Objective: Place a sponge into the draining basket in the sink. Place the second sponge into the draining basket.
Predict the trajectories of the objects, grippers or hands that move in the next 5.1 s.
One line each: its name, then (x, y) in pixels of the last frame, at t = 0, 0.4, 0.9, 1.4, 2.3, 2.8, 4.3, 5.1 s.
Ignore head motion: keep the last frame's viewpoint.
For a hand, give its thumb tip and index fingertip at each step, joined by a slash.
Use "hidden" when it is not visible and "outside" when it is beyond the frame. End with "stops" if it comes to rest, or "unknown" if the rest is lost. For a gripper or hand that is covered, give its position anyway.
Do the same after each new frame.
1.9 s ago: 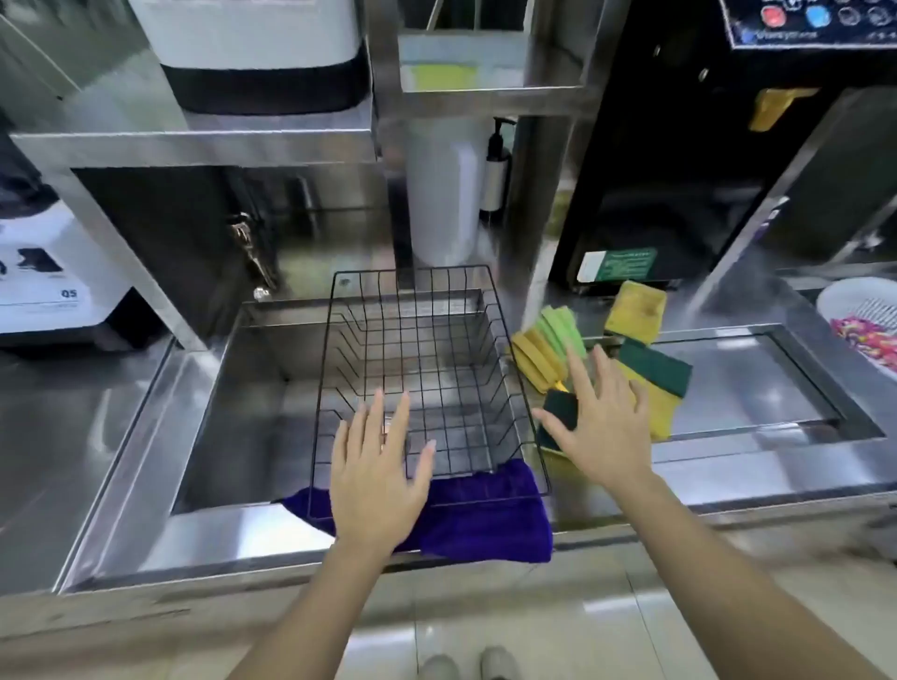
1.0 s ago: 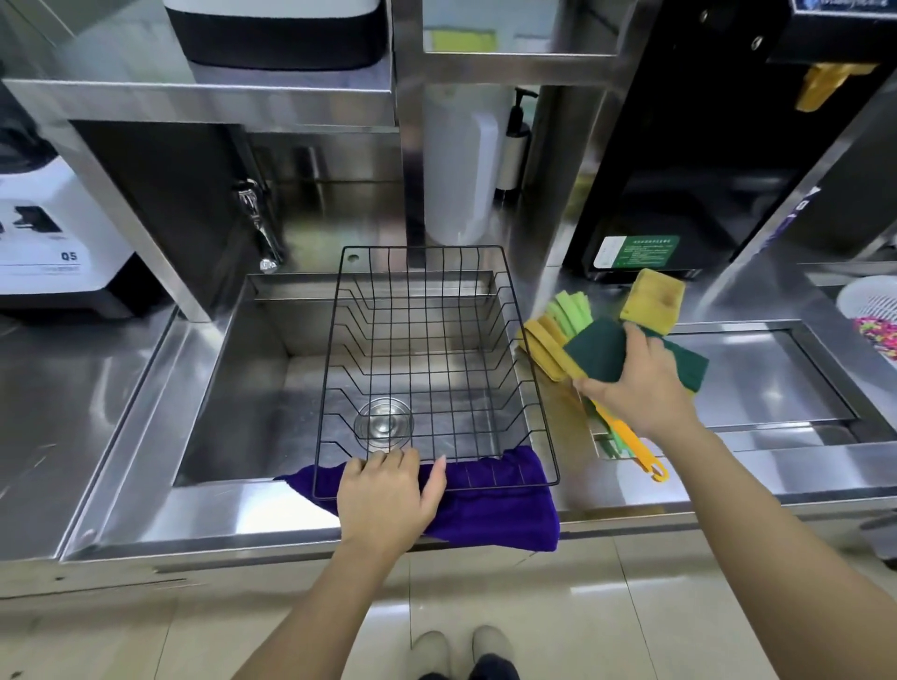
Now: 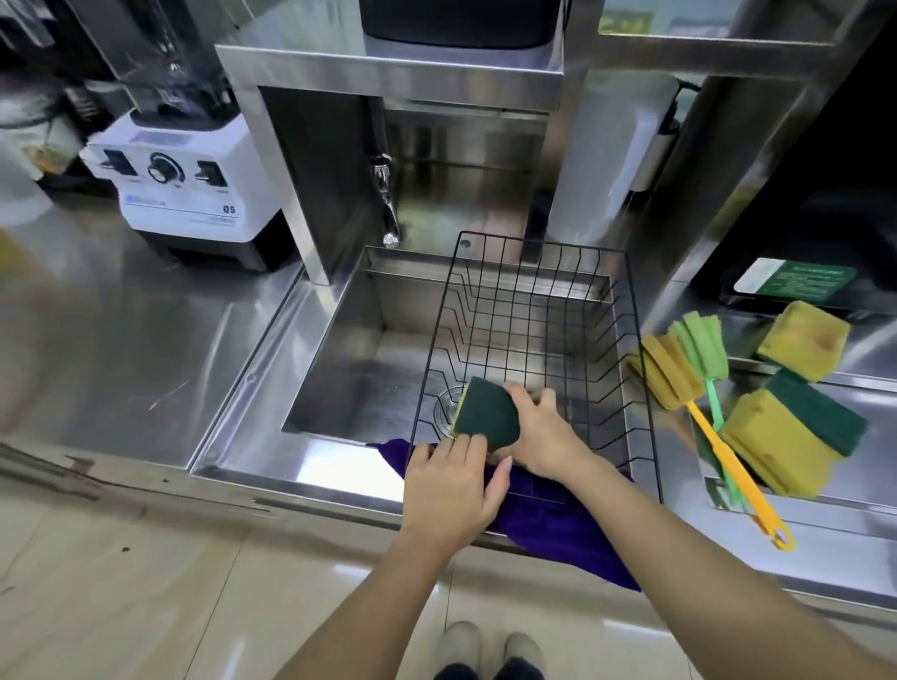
green and yellow sponge: (778, 443) (778, 443) (778, 443) (751, 419) (776, 333) (596, 310) (491, 375) (491, 375)
left hand: (501, 449)/(475, 452) (501, 450)/(477, 457) (539, 462)/(504, 456) (612, 484)/(569, 482) (585, 460)/(546, 461) (510, 446)/(481, 448) (568, 459)/(533, 468) (647, 472)/(594, 485)
right hand: (487, 452)/(496, 387) (489, 454)/(481, 388) (514, 403)/(524, 355) (752, 417)/(789, 382) (769, 337)/(865, 290) (600, 368)/(626, 308) (556, 341)/(562, 331) (812, 400)/(837, 441)

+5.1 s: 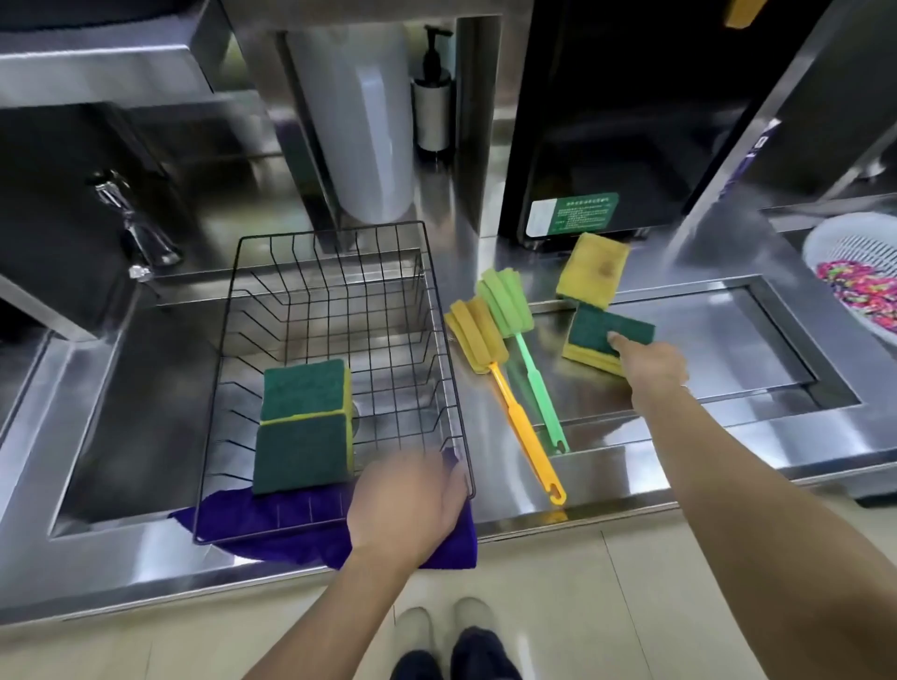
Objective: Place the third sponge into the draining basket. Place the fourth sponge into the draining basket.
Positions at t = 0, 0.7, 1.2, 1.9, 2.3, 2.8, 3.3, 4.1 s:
green and yellow sponge: (608, 339) (586, 334) (561, 249) (332, 315) (306, 338) stops
stained yellow and green sponge: (593, 269) (593, 269) (593, 269) (593, 269) (593, 269) (593, 269) (593, 269) (579, 351)
left hand: (455, 452)/(425, 473) (448, 457)/(425, 473) (427, 452)/(406, 472) (345, 460)/(328, 477) (346, 461)/(328, 476) (347, 462)/(330, 479) (429, 470)/(397, 485) (461, 462)/(430, 476)
right hand: (608, 326)/(640, 355) (573, 333)/(601, 342) (575, 235)/(604, 256) (348, 299)/(371, 312) (319, 326)/(353, 317) (329, 332)/(350, 333) (442, 269)/(442, 271) (557, 398)/(560, 312)

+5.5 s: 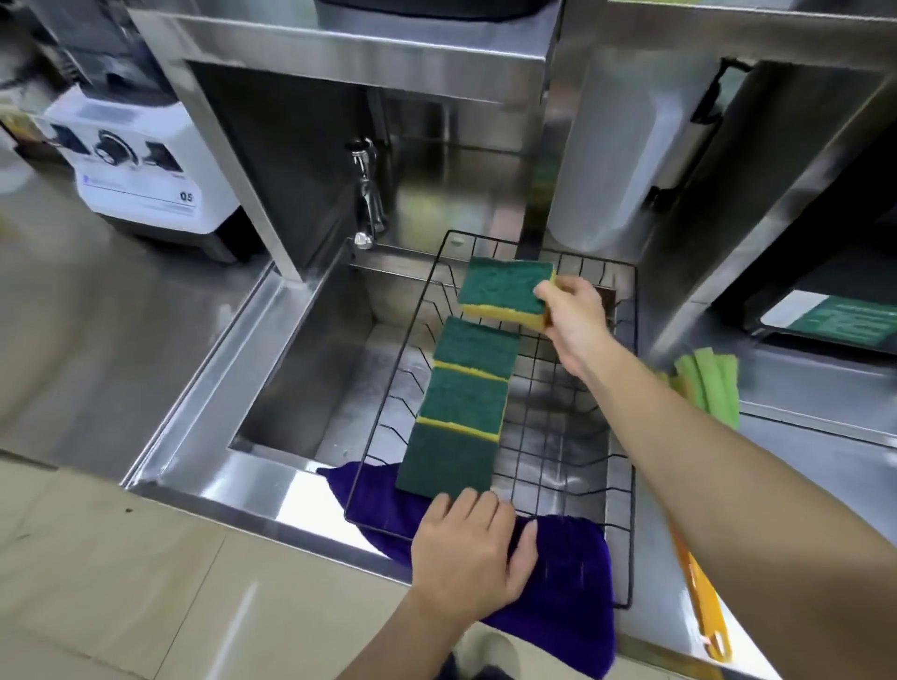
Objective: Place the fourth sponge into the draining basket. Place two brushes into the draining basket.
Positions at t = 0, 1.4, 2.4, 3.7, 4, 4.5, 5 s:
stained yellow and green sponge: (506, 292) (494, 307) stops
yellow sponge brush with orange handle: (681, 547) (681, 547) (792, 455) (526, 405) stops
green sponge brush: (716, 414) (716, 414) (716, 414) (716, 414) (716, 414) (720, 461) (776, 355)
left hand: (525, 508)/(494, 523) (529, 510)/(499, 527) (519, 514)/(493, 528) (517, 515)/(496, 528) (515, 513)/(496, 527) (550, 540)/(506, 531) (551, 538)/(505, 532)
right hand: (531, 289)/(538, 282) (618, 316)/(609, 311) (730, 385)/(739, 357) (526, 403)/(548, 382) (627, 361)/(629, 352) (728, 473)/(750, 478) (750, 371)/(754, 386)

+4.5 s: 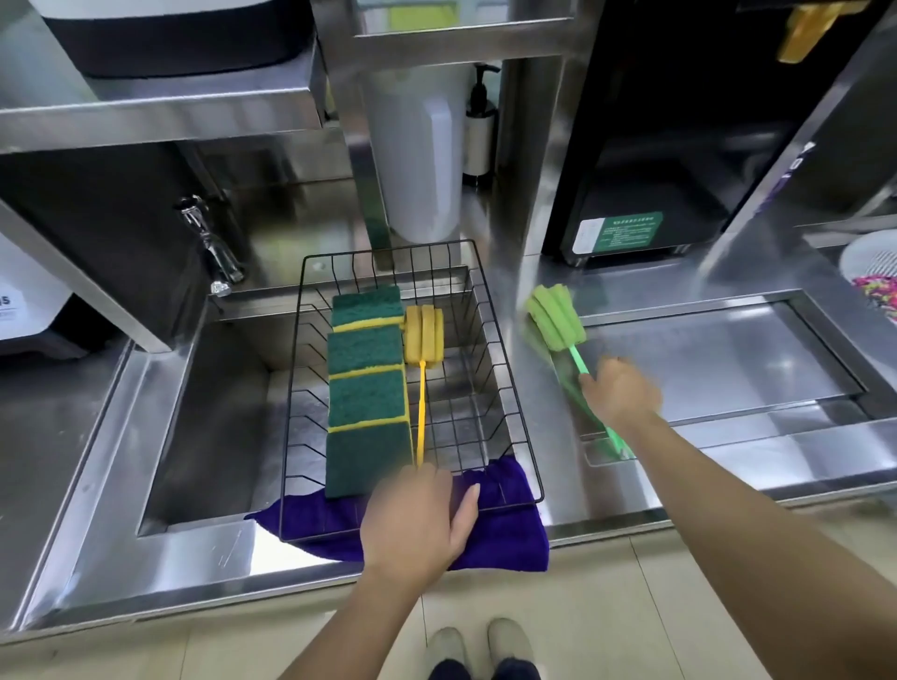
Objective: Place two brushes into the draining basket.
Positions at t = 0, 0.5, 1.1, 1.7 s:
green sponge brush: (580, 366) (567, 266) (446, 370) (447, 380)
right hand: (588, 372)/(606, 371) (559, 284)/(569, 296) (444, 378)/(453, 392) (453, 397)/(458, 400)

